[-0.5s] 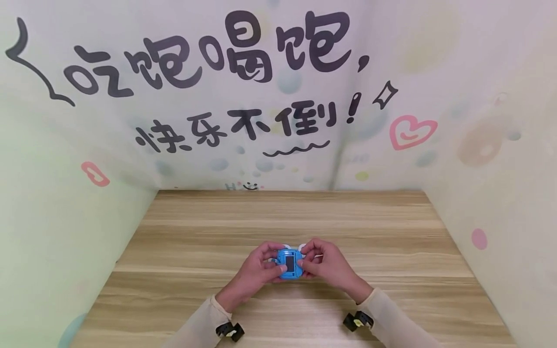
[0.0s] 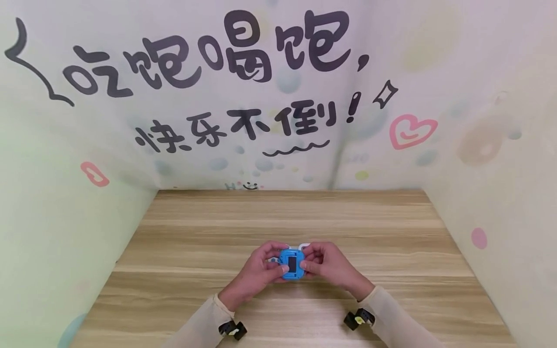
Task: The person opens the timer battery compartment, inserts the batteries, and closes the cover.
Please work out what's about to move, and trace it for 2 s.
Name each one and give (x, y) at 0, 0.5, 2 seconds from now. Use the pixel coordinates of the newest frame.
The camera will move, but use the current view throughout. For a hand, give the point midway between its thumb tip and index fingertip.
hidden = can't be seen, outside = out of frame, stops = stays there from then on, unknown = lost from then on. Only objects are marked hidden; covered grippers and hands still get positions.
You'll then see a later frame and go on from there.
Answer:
blue digital timer: (292, 264) (287, 258) (263, 252)
left hand: (287, 257) (282, 254) (259, 252)
right hand: (298, 261) (293, 257) (268, 254)

